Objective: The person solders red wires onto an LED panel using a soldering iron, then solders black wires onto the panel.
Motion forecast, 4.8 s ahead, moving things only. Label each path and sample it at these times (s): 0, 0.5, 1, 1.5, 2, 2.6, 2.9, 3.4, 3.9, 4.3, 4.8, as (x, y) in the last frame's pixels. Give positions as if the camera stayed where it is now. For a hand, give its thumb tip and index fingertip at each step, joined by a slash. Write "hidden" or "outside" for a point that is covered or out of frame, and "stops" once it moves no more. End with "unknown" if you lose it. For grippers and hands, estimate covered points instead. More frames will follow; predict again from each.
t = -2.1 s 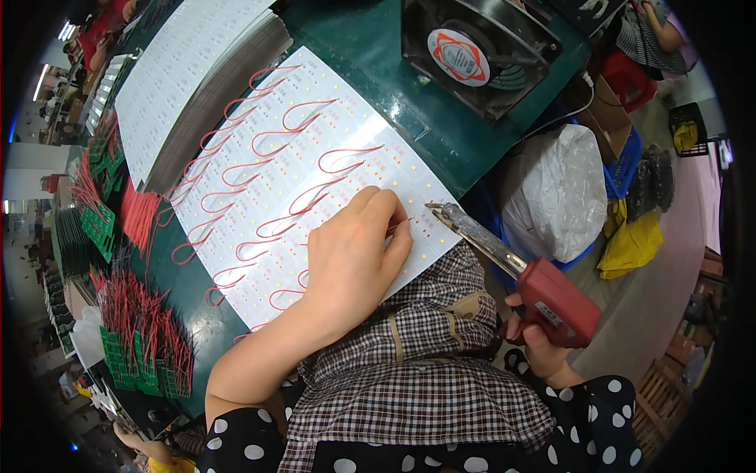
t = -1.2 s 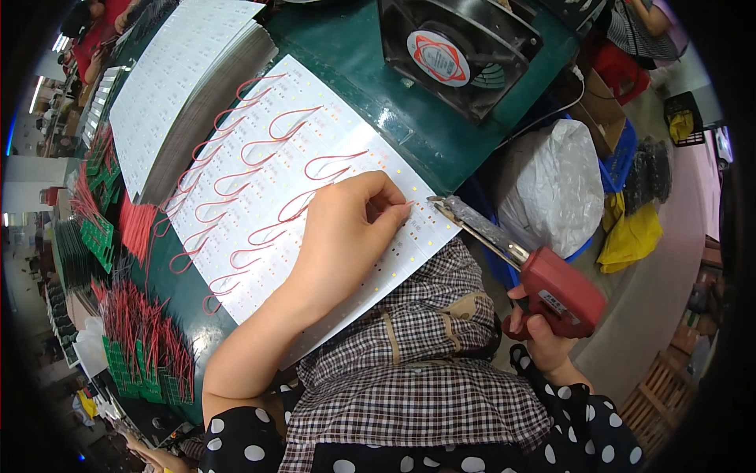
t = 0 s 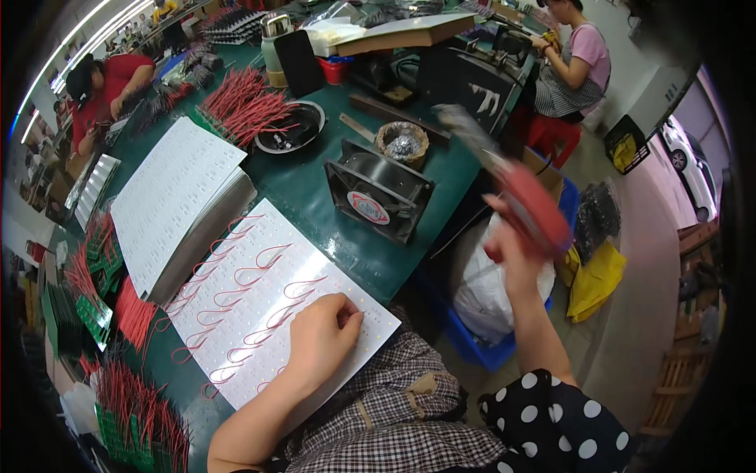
red soldering gun: (520, 193) (565, 217) (562, 238) (562, 250) (571, 254) (562, 251) (557, 247) (560, 237) (563, 239) (563, 230) (488, 239)
single red wire: (350, 315) (349, 307) (350, 288) (350, 288) (350, 288) (350, 288) (350, 288) (350, 288) (350, 288) (350, 288) hidden
bundle of black wires: hidden (114, 347) (114, 347) (115, 337) (116, 328) (90, 338) (78, 334) (135, 368) (125, 367) (126, 356) hidden
left hand: (356, 316)/(349, 314) (356, 402)/(345, 358) (236, 356)/(224, 346) (125, 337)/(124, 337) (115, 332)/(115, 335) (74, 327)/(80, 325) (75, 311)/(87, 329) (142, 341)/(156, 356) (131, 338)/(144, 353) (134, 331)/(145, 341) (166, 326)/(160, 323)
right hand: (498, 223)/(493, 207) (558, 231)/(556, 211) (531, 269)/(550, 232) (536, 272)/(552, 237) (552, 284)/(569, 250) (550, 284)/(566, 250) (551, 284)/(565, 250) (560, 274)/(571, 237) (558, 273)/(571, 242) (562, 268)/(572, 237) (329, 238)/(324, 212)

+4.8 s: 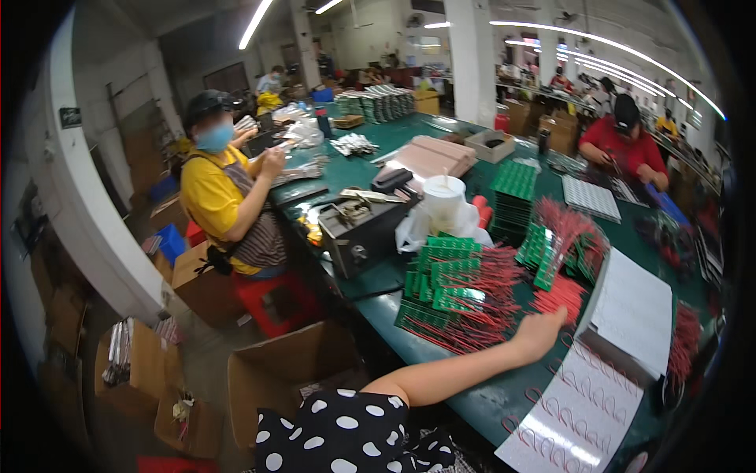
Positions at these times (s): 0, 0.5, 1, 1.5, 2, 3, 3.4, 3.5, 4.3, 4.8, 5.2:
red soldering gun: hidden hidden hidden hidden hidden hidden hidden outside (600, 433) (633, 440) (607, 468)
white LED panel with red wire loops: (575, 423) (575, 423) (575, 423) (575, 423) (575, 423) (575, 423) (575, 423) (575, 423) (575, 423) (590, 410) (565, 427)
small bunch of black wires: hidden hidden hidden hidden hidden (539, 314) (564, 417) (574, 433) (566, 425) (565, 396) (563, 376)
left hand: (555, 330)/(554, 322) (532, 338)/(530, 334) (537, 324)/(535, 321) (546, 318)/(545, 314) (542, 325)/(540, 324) (538, 315)/(535, 322) (569, 414)/(558, 424) (579, 426)/(565, 439) (569, 422)/(562, 435) (547, 410)/(554, 398) (523, 429)/(542, 410)

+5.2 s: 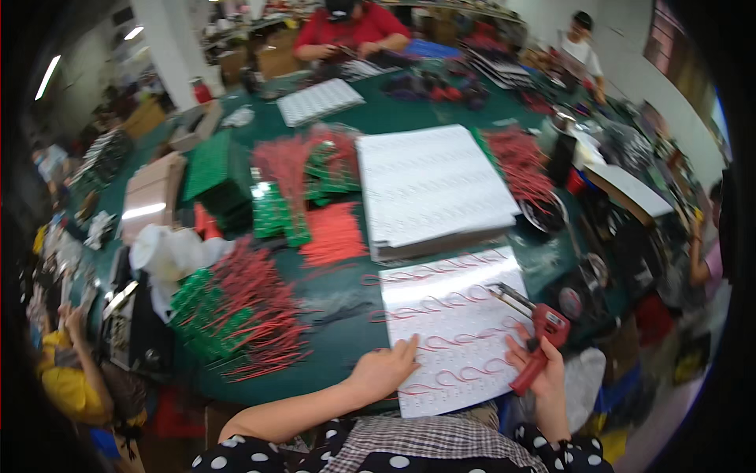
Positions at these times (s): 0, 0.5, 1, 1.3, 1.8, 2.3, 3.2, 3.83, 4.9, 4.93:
red soldering gun: (543, 324) (597, 322) (477, 330) (467, 337) (463, 337) (464, 337) (494, 333) (480, 331) stops
small bunch of black wires: (399, 316) (379, 294) (381, 301) (385, 305) (385, 306) (385, 305) (346, 290) (396, 301) stops
left hand: (415, 367)/(416, 341) (383, 303)/(378, 300) (388, 305)/(383, 304) (390, 308)/(385, 308) (389, 309)/(386, 307) (389, 309)/(386, 306) (355, 299)/(351, 294) (402, 309)/(399, 305) stops
right hand: (546, 339)/(535, 322) (602, 348)/(581, 334) (470, 360)/(473, 337) (461, 366)/(462, 350) (457, 366)/(459, 361) (457, 366)/(459, 358) (488, 361)/(493, 340) (474, 360)/(476, 343) stops

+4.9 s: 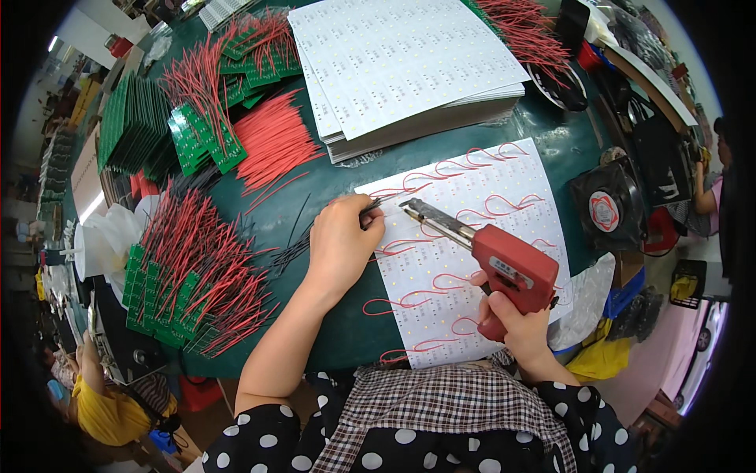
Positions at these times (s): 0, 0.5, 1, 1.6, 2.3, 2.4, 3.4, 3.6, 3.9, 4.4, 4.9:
red soldering gun: (495, 252) (505, 244) (503, 243) (497, 247) (491, 251) (489, 252) (524, 238) (518, 241) (507, 243) (503, 247) (534, 235)
small bunch of black wires: (370, 212) (389, 203) (374, 203) (383, 211) (381, 209) (381, 208) (377, 195) (395, 206) (396, 204) (400, 202) (416, 187)
left hand: (376, 219)/(371, 218) (397, 210)/(387, 202) (388, 212)/(378, 200) (392, 214)/(384, 210) (391, 217)/(385, 215) (392, 216)/(385, 215) (411, 203)/(411, 201) (406, 214)/(400, 214) (405, 208)/(395, 205) (406, 207)/(396, 203) (420, 193)/(407, 191)
right hand: (490, 297)/(490, 268) (503, 284)/(500, 259) (502, 283)/(499, 258) unknown

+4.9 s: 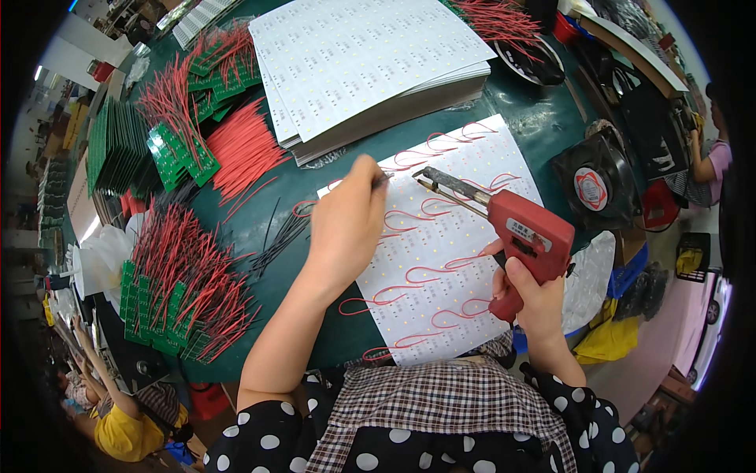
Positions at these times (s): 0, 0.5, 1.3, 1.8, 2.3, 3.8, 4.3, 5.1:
red soldering gun: (510, 220) (497, 223) (518, 225) (530, 210) (512, 216) (668, 246) hidden (510, 207)
single red wire: hidden hidden hidden hidden hidden (535, 269) (524, 281) hidden
small bunch of black wires: (380, 181) (381, 193) (385, 190) (388, 179) (386, 186) (397, 200) (393, 198) (388, 194)
left hand: (385, 186)/(373, 185) (389, 198)/(383, 196) (389, 195)/(380, 195) (414, 182)/(408, 179) (396, 190)/(389, 188) (402, 207)/(392, 191) (399, 337)/(425, 311) (393, 202)/(386, 196)
right hand: (509, 262)/(507, 234) (497, 264)/(494, 246) (513, 266)/(512, 244) (528, 248)/(526, 222) (510, 256)/(510, 228) (654, 264)/(662, 248) unknown

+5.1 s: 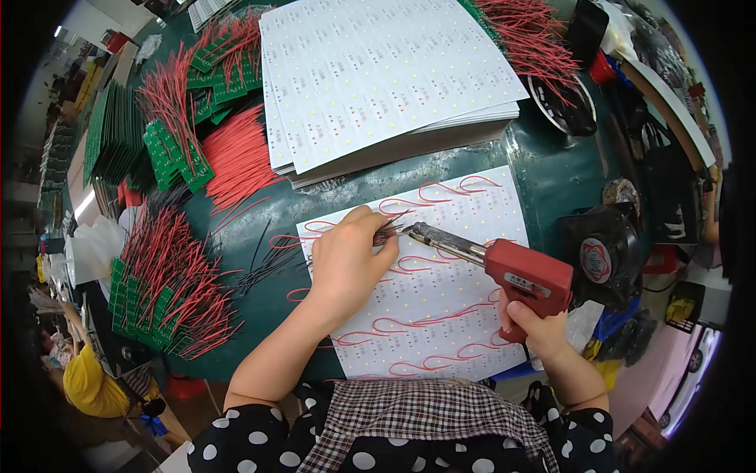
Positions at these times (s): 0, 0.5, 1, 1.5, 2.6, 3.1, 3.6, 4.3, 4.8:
red soldering gun: (509, 266) (519, 264) (531, 263) (523, 266) (515, 270) (644, 317) (685, 328) (536, 271) (534, 267)
small bunch of black wires: (385, 231) (387, 231) (396, 234) (397, 234) (397, 234) (391, 231) (359, 207) (411, 230) (416, 225)
left hand: (389, 241)/(383, 232) (391, 243)/(385, 230) (405, 236)/(401, 234) (406, 238)/(398, 236) (402, 239)/(396, 235) (400, 241)/(388, 236) (377, 204)/(379, 201) (413, 235)/(413, 227) (422, 228)/(420, 221)
right hand: (505, 308)/(505, 282) (518, 306)/(515, 273) (529, 306)/(525, 272) (521, 309)/(520, 273) (511, 313)/(512, 294) (624, 357)/(639, 302) (668, 347)/(686, 316) (533, 311)/(532, 277) (531, 305)/(528, 279)

